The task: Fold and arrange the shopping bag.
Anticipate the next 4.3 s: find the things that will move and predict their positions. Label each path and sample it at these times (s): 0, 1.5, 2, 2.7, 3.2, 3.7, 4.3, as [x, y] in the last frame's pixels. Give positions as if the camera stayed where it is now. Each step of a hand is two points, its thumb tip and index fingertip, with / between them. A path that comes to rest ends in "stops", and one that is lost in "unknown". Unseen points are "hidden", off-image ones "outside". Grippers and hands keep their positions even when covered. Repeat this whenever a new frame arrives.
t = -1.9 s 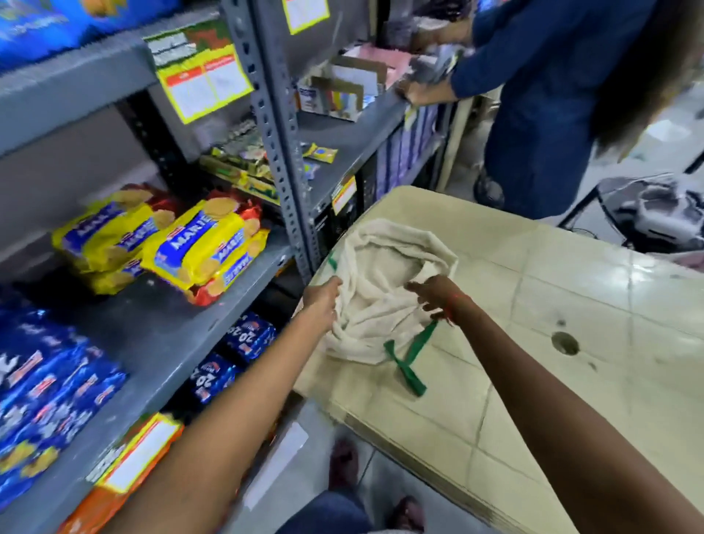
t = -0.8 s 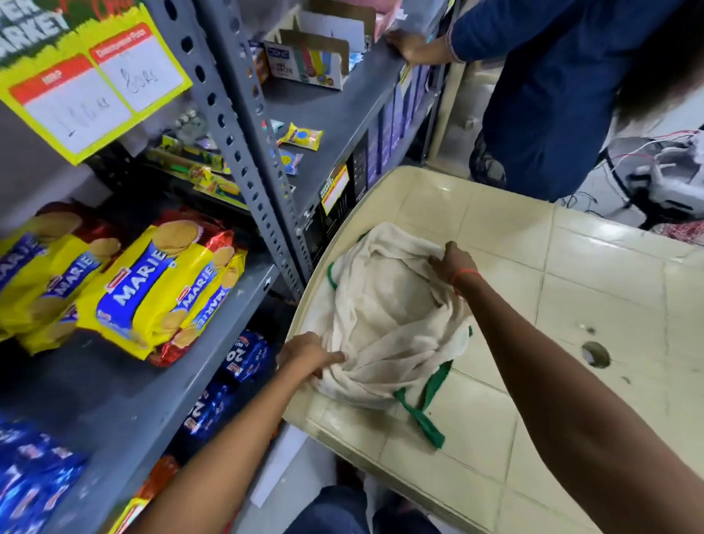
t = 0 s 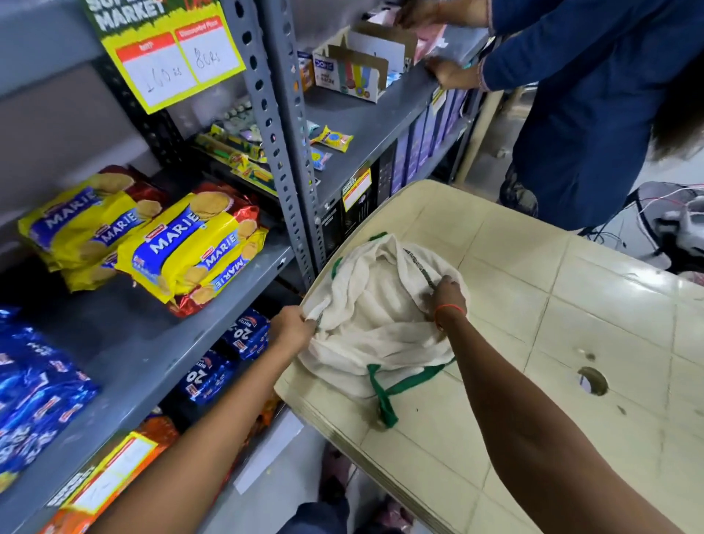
cream cloth shopping bag with green handles: [380, 319] [389, 345] [385, 345] [381, 345] [384, 346] [401, 328] [429, 322]
left hand: [309, 322]/[311, 330] [337, 329]/[331, 323] [341, 311]/[338, 305] [326, 308]/[325, 296] [314, 287]/[312, 283] [333, 260]/[336, 255] [311, 216]/[313, 210]
right hand: [429, 294]/[442, 284] [458, 344]/[455, 340] [449, 350]/[447, 348] [447, 355]/[453, 337] [490, 326]/[484, 320] [474, 268]/[483, 277] [605, 275]/[615, 252]

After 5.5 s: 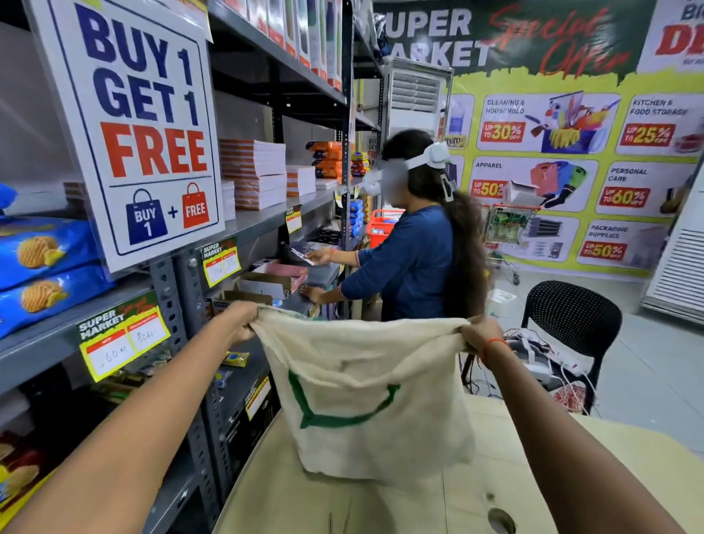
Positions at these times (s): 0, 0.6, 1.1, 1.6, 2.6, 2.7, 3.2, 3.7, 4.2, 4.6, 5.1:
cream cloth shopping bag with green handles: [368, 396] [356, 450] [360, 519] [375, 486] [386, 521] [391, 521] [391, 507] outside outside outside outside
left hand: [255, 314]/[268, 308] [225, 485]/[237, 493] [244, 524]/[246, 531] [293, 425]/[284, 441] outside outside outside outside outside outside outside
right hand: [465, 330]/[460, 330] [482, 454]/[475, 456] [477, 514]/[482, 521] [457, 463]/[463, 463] outside/[397, 510] outside outside outside outside outside outside

